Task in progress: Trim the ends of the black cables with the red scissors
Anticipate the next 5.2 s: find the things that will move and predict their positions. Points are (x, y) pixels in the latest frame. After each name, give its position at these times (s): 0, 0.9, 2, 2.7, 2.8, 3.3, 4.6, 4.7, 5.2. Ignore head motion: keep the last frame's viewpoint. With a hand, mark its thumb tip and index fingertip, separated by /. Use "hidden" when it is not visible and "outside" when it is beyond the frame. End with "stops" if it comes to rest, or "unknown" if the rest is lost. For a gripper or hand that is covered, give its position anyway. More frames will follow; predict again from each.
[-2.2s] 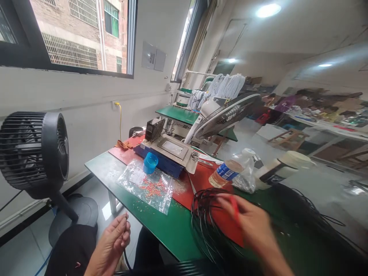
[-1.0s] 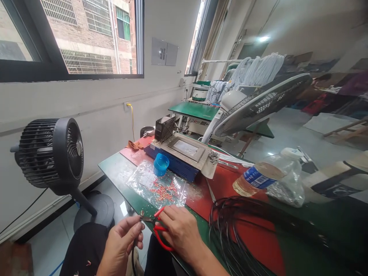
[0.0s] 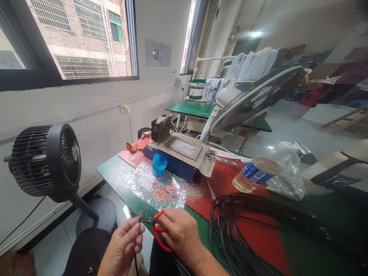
red scissors: (159, 228) (161, 230) (175, 213) (174, 214) (174, 214) (175, 214) (175, 216) (175, 216) (174, 213)
single black cable: (136, 258) (137, 249) (143, 239) (150, 246) (151, 247) (155, 249) stops
left hand: (141, 224)/(141, 217) (142, 212)/(143, 210) (153, 208)/(153, 205) (159, 218)/(160, 216) (159, 217)/(160, 217) (162, 217)/(164, 219) (158, 217)/(162, 224) (159, 218)/(163, 224) (157, 213)/(159, 222)
right hand: (158, 222)/(162, 225) (152, 232)/(165, 237) (163, 207)/(167, 220) (164, 209)/(164, 224) (165, 206)/(164, 223) (164, 207)/(168, 225) (165, 211)/(165, 226) (166, 211)/(166, 226) (165, 210)/(168, 224)

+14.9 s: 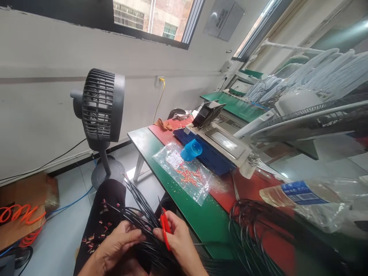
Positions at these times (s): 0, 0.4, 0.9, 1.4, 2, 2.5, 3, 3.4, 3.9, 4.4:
red scissors: (165, 225) (181, 235) (198, 230) (185, 200) (193, 204) (189, 211) (199, 203) (194, 195) (192, 196) (195, 192)
bundle of black cables: (147, 234) (142, 227) (137, 216) (139, 219) (135, 218) (144, 211) (153, 200) (150, 194) (157, 191) (161, 184)
left hand: (140, 229)/(145, 220) (129, 200)/(134, 192) (132, 191)/(132, 186) (165, 223)/(158, 225) (152, 203)/(149, 200) (170, 208)/(163, 199) (181, 198)/(176, 202) (172, 178)/(171, 182) (180, 177)/(176, 184) (186, 175)/(180, 182)
right hand: (156, 231)/(163, 228) (171, 231)/(169, 227) (192, 230)/(192, 238) (177, 202)/(172, 197) (184, 200)/(183, 202) (179, 211)/(183, 213) (190, 196)/(187, 198) (186, 195)/(191, 194) (185, 193)/(198, 200) (187, 190)/(203, 196)

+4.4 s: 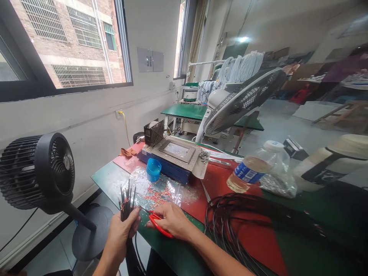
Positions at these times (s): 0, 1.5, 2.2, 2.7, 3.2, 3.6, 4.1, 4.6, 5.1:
red scissors: (157, 222) (155, 223) (154, 224) (152, 223) (151, 226) (152, 225) (152, 225) (153, 223) (150, 232)
bundle of black cables: (128, 226) (130, 239) (128, 238) (126, 235) (126, 236) (125, 236) (126, 237) (122, 237) (120, 240)
left hand: (140, 207)/(139, 217) (142, 229)/(143, 228) (139, 229)/(140, 227) (138, 227)/(138, 224) (138, 227)/(138, 225) (137, 227)/(137, 225) (138, 230)/(138, 227) (134, 226)/(134, 224) (132, 227)/(135, 229)
right hand: (149, 223)/(166, 223) (145, 224)/(151, 235) (143, 222)/(149, 237) (145, 216)/(145, 235) (142, 222)/(146, 241) (144, 217)/(148, 236) (143, 220)/(149, 239) (141, 225)/(146, 230) (140, 232)/(142, 235)

